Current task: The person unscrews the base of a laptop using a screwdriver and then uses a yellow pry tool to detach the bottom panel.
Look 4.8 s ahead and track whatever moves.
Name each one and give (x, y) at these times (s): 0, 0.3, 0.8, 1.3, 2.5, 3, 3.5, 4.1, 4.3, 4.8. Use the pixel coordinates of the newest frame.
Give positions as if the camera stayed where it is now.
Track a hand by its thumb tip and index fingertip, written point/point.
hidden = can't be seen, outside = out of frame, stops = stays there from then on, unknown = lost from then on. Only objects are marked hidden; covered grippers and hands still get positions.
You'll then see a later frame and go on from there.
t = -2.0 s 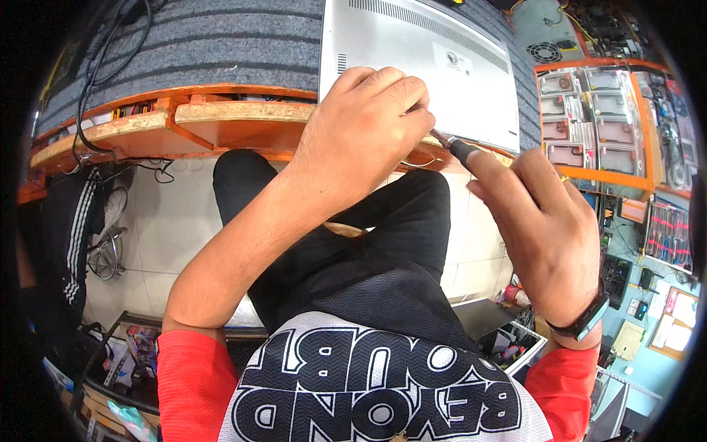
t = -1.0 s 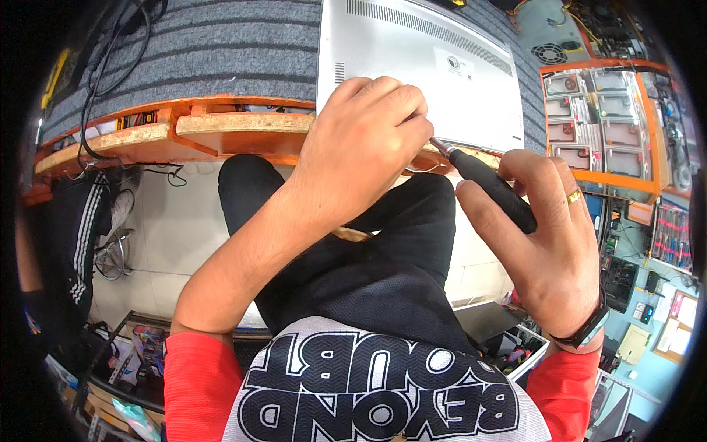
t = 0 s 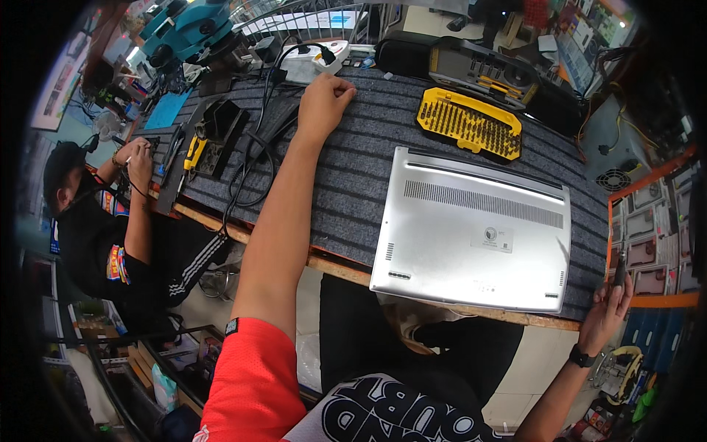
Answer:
black-handled screwdriver: (620, 271) (617, 273) (481, 370) (379, 324) (369, 312) (369, 308) (369, 313) (369, 310) (367, 310) hidden
left hand: (352, 89)/(348, 86) (350, 85)/(346, 84) (429, 119)/(420, 113) (434, 132)/(429, 120) (432, 146)/(421, 128) (427, 156)/(413, 144) (425, 158)/(410, 147) (425, 158)/(410, 147) (426, 157)/(410, 145) (421, 143)/(417, 129)
right hand: (618, 288)/(624, 272) (617, 293)/(623, 277) (472, 411)/(506, 393) (369, 354)/(393, 320) (358, 331)/(381, 316) (354, 329)/(379, 319) (353, 331)/(380, 326) (349, 329)/(378, 330) (345, 328)/(375, 331) (343, 313)/(365, 306)

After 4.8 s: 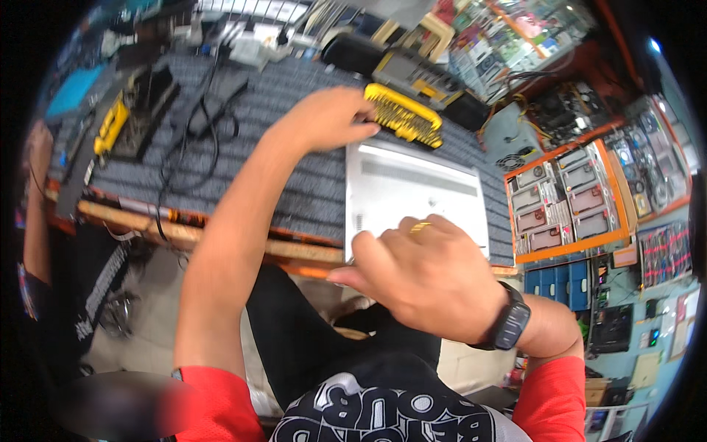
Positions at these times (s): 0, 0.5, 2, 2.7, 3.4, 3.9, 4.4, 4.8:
left hand: (373, 129)/(365, 118) (342, 262)/(340, 238) (328, 258)/(317, 252) (329, 253)/(322, 249) (281, 80)/(271, 82) (300, 68)/(291, 67) (384, 68)/(368, 54) (384, 72)/(369, 57)
right hand: (354, 282)/(384, 263) (338, 270)/(324, 244) (330, 270)/(321, 255) (421, 235)/(417, 213) (514, 226)/(508, 221) (498, 225)/(503, 217) (450, 135)/(447, 123) (423, 107)/(420, 99)

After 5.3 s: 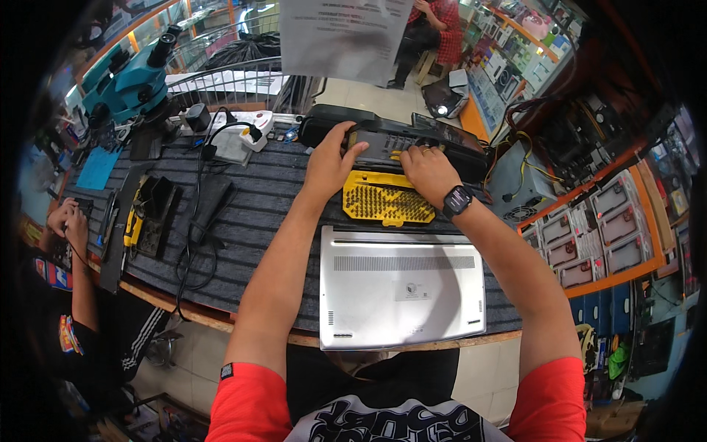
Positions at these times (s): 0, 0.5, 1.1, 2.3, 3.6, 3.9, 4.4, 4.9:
black tool case with yellow bit tray: (390, 175) (391, 177) (397, 189) (397, 193) (394, 188) (396, 190) (395, 185) (395, 184)
yellow pry tool: (398, 154) (493, 241) (519, 321) (515, 298) (408, 228) (507, 265) (510, 292) (513, 294)
left hand: (366, 144)/(351, 125) (366, 156)/(362, 135) (391, 218)/(400, 178) (372, 218)/(379, 203) (374, 185)/(369, 162) (384, 210)/(378, 178) (383, 208)/(389, 155) (383, 206)/(391, 156)
right hand: (411, 166)/(409, 160) (484, 249)/(492, 244) (510, 325)/(509, 319) (509, 302)/(508, 295) (416, 233)/(414, 226) (500, 271)/(497, 264) (506, 297)/(503, 293) (508, 298)/(506, 292)

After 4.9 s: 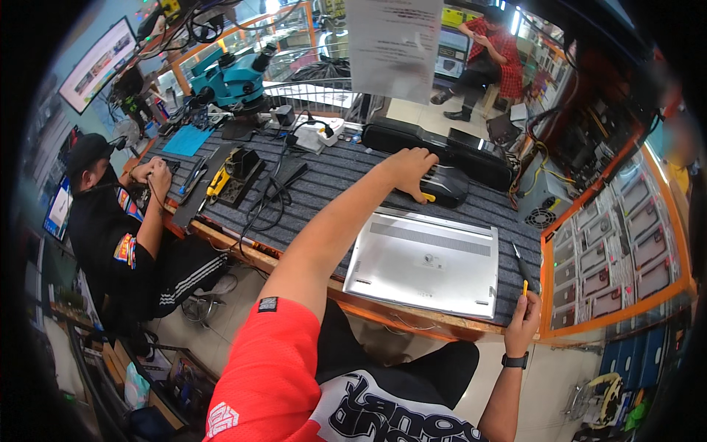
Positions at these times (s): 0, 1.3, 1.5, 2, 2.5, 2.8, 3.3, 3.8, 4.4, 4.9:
silver laptop: (424, 262) (424, 262) (428, 263) (432, 258) (476, 205) (480, 194) (482, 202) (487, 201) (489, 203) (450, 168)
black tool case with yellow bit tray: (433, 183) (397, 129) stops
yellow pry tool: (526, 290) (530, 295) (510, 308) (485, 318) (552, 264) (561, 237) (549, 239) (545, 227) (529, 247) (562, 131)
left hand: (422, 202)/(432, 162) (452, 206)/(447, 188) (462, 240)/(453, 218) (476, 232)/(452, 217) (478, 123)/(467, 136) (436, 113)/(444, 131) (505, 269)/(524, 175) (504, 251)/(544, 204) (493, 234)/(527, 199) (391, 199)/(409, 150)
right hand: (523, 297)/(523, 294) (522, 300)/(525, 297) (489, 317)/(510, 304) (480, 321)/(495, 300) (536, 252)/(543, 234) (541, 229)/(534, 228) (517, 238)/(520, 198) (524, 228)/(517, 195) (527, 208)/(532, 205) (551, 120)/(541, 134)

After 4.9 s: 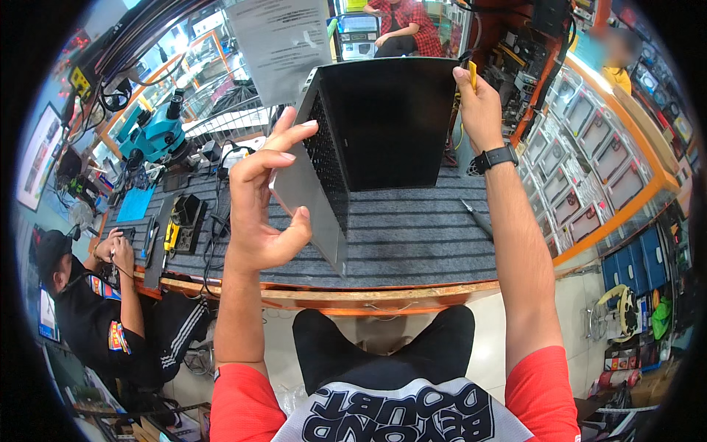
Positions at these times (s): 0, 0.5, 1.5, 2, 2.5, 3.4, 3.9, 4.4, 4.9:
silver laptop: (348, 155) (354, 155) (388, 208) (383, 203) (388, 194) (389, 191) (387, 197) (390, 231) (388, 243)
yellow pry tool: (473, 75) (503, 94) (505, 229) (497, 227) (493, 224) (509, 197) (508, 196) (510, 186) (507, 187)
left hand: (302, 205)/(291, 156) (361, 189)/(339, 161) (476, 176)/(460, 174) (482, 182)/(470, 174) (466, 224)/(469, 179) (492, 171)/(493, 161) (497, 173)/(498, 161) (506, 168)/(496, 160) (518, 157)/(498, 163)
right hand: (457, 69)/(452, 86) (502, 86)/(476, 81) (492, 221)/(493, 207) (491, 223)/(494, 211) (489, 225)/(495, 210) (510, 205)/(513, 194) (511, 206)/(515, 195) (508, 198)/(513, 181) (502, 194)/(516, 199)

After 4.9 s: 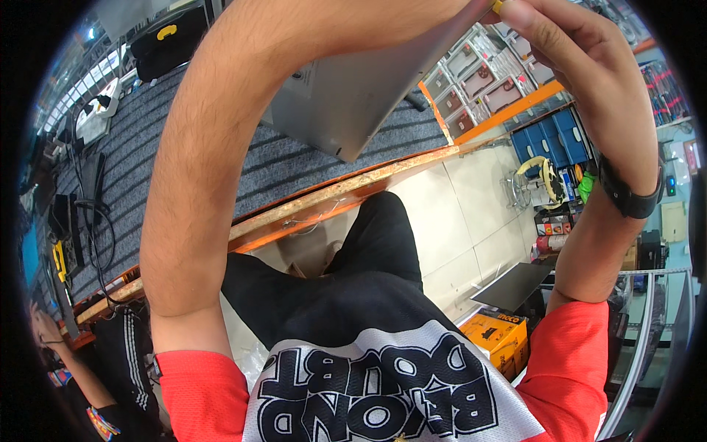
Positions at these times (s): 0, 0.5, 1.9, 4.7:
silver laptop: (342, 55) (339, 61) (334, 67) hidden
yellow pry tool: (498, 7) (487, 15) (427, 72) (456, 32)
right hand: (506, 7)/(502, 28) (495, 9)/(491, 27) (432, 84)/(430, 70) (459, 36)/(465, 38)

